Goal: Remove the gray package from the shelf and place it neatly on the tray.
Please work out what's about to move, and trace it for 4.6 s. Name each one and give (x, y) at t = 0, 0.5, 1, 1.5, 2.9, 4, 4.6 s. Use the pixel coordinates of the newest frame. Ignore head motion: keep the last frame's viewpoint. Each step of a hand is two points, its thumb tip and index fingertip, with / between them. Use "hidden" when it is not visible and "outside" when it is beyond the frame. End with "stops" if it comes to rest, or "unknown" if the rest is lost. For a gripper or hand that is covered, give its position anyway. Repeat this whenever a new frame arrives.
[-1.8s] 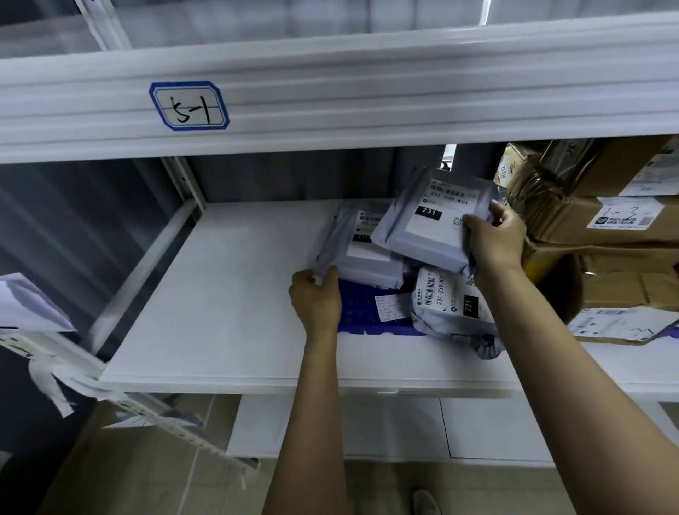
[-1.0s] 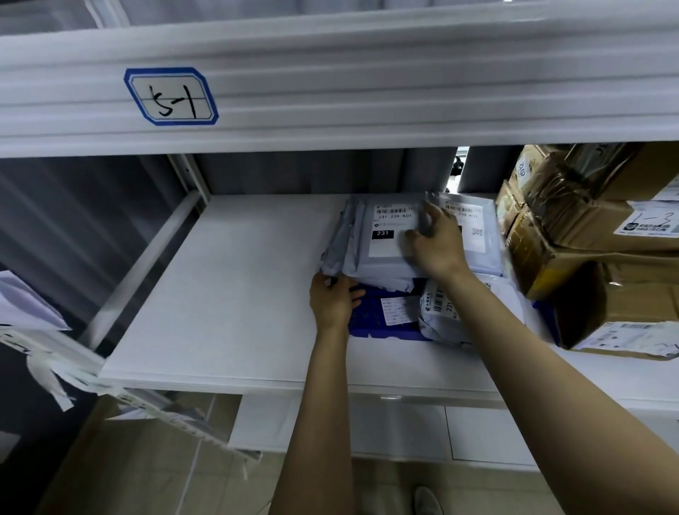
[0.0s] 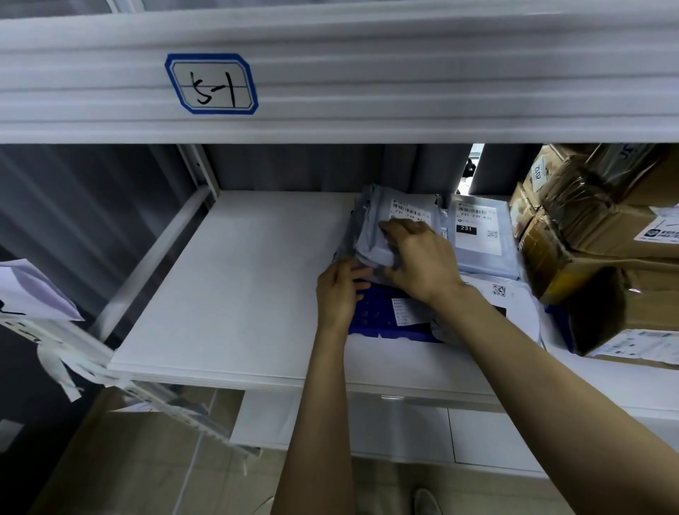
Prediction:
gray mailer package with white label: (401, 230) (398, 228) (393, 189) (373, 219) (400, 219) (442, 248) (442, 248)
gray mailer package with white label: (482, 235) (482, 235) (482, 235) (482, 235) (482, 224) (438, 197) (413, 209)
gray mailer package with white label: (350, 244) (350, 242) (381, 241) (375, 276) stops
left hand: (346, 259)/(366, 257) (347, 255)/(373, 265) (349, 256)/(345, 266) (323, 254)/(339, 261) (376, 212)/(366, 199) (384, 197)/(388, 201) (357, 225)/(352, 216)
right hand: (376, 267)/(382, 218) (371, 272)/(372, 219) (407, 220)/(411, 168) (378, 267)/(359, 227) (439, 240)/(500, 222) (468, 207)/(499, 200) (448, 244)/(488, 246)

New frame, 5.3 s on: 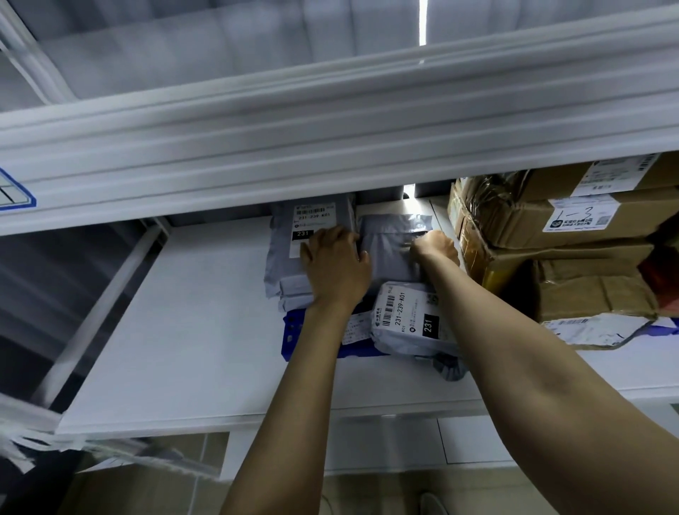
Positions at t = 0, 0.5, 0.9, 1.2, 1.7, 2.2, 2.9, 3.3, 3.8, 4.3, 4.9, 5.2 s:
gray mailer package with white label: (311, 236) (315, 257) (315, 257) (315, 257) (315, 257) (315, 257) (315, 257) (315, 257) (315, 257) (308, 247) (304, 236) (353, 215)
gray mailer package with white label: (394, 244) (398, 213) (383, 204) (391, 215) (398, 219) (384, 230) (412, 208) (422, 232) (409, 250) (390, 248) (373, 282) (373, 282)
left hand: (359, 247)/(355, 236) (383, 212)/(386, 217) (358, 177)/(389, 203) (378, 200)/(391, 209) (399, 239)/(393, 228) (335, 217)/(348, 218) (381, 216)/(367, 206) (398, 246)/(386, 234) (415, 270)/(405, 269) (366, 225)/(365, 214) (308, 253)/(285, 232) (363, 239)/(338, 207)
right hand: (418, 245)/(425, 246) (445, 174)/(448, 181) (431, 214)/(425, 211) (426, 240)/(420, 238) (412, 230)/(431, 212) (433, 223)/(435, 231) (439, 221)/(453, 226) (436, 240)/(437, 232) (421, 255)/(426, 256) (394, 223)/(393, 220) (342, 242)/(340, 225) (397, 220)/(399, 197)

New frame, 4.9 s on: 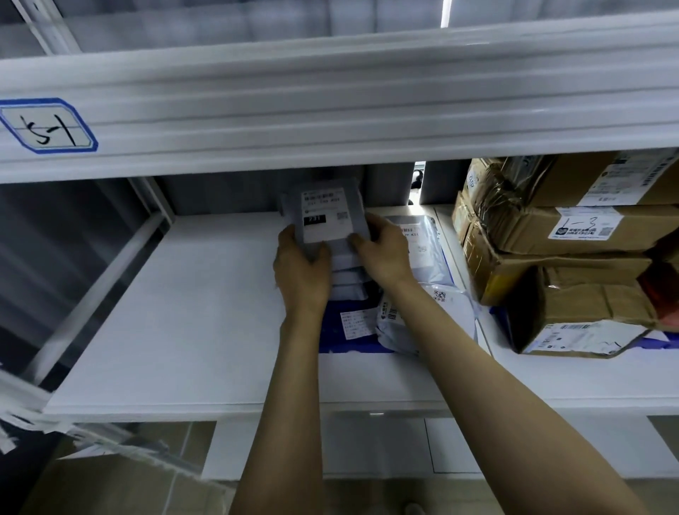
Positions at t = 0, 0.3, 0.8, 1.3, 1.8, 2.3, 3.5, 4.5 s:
gray mailer package with white label: hidden (318, 244) (318, 244) (318, 244) (318, 244) (325, 246) (337, 233) (338, 232)
gray mailer package with white label: (327, 221) (374, 205) (410, 228) (413, 235) (412, 233) (411, 234) (417, 235) (417, 235)
left hand: (320, 244)/(299, 223) (376, 234)/(353, 201) (409, 262)/(395, 238) (403, 271)/(398, 259) (414, 274)/(393, 241) (359, 244)/(333, 223) (329, 243)/(315, 240) (332, 244)/(299, 231)
right hand: (354, 236)/(352, 220) (410, 219)/(412, 197) (443, 242)/(440, 228) (425, 258)/(429, 254) (428, 256)/(433, 249) (378, 237)/(379, 229) (352, 245)/(358, 235) (347, 264)/(358, 244)

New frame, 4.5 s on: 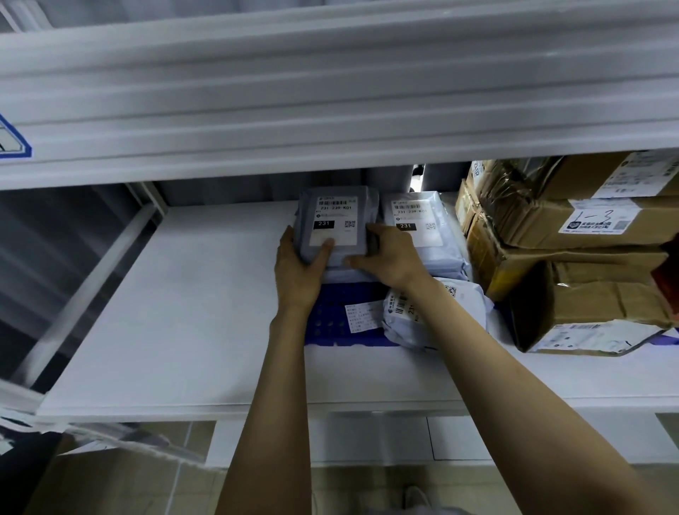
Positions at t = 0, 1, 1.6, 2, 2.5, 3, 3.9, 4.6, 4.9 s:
crumpled gray package with barcode label: (435, 312) (428, 308) (428, 309) (421, 302) (430, 301) (429, 297) (432, 293) (430, 292) (426, 294)
left hand: (329, 239)/(294, 224) (423, 335)/(401, 264) (383, 328)/(385, 312) (357, 317)/(372, 296) (402, 284)/(400, 275) (442, 314)/(410, 269) (429, 316)/(403, 268) (424, 311)/(389, 263) (400, 318)/(386, 283)
right hand: (345, 260)/(356, 238) (428, 252)/(422, 231) (392, 329)/(397, 264) (398, 317)/(387, 255) (407, 323)/(425, 250) (452, 286)/(445, 267) (471, 272)/(468, 271) (479, 287)/(474, 278) (451, 296)/(456, 267)

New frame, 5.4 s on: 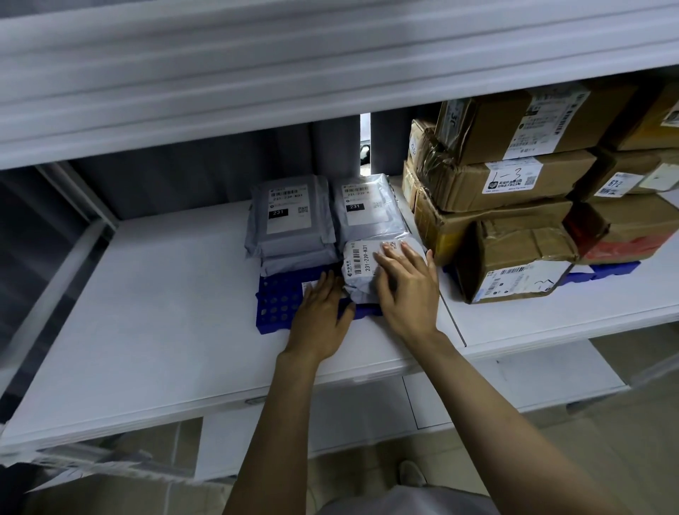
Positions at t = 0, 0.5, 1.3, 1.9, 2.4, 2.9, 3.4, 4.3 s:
left hand: (352, 298)/(342, 267) (300, 297)/(273, 285) (295, 294)/(266, 287) (352, 294)/(327, 269) (366, 295)/(345, 261) (356, 309)/(337, 273) (364, 308)/(346, 276) (435, 328)/(399, 296)
right hand: (381, 265)/(376, 251) (397, 268)/(409, 247) (403, 269)/(417, 247) (415, 279)/(436, 261) (419, 282)/(443, 264) (413, 292)/(436, 275) (416, 290)/(439, 267) (436, 321)/(435, 299)

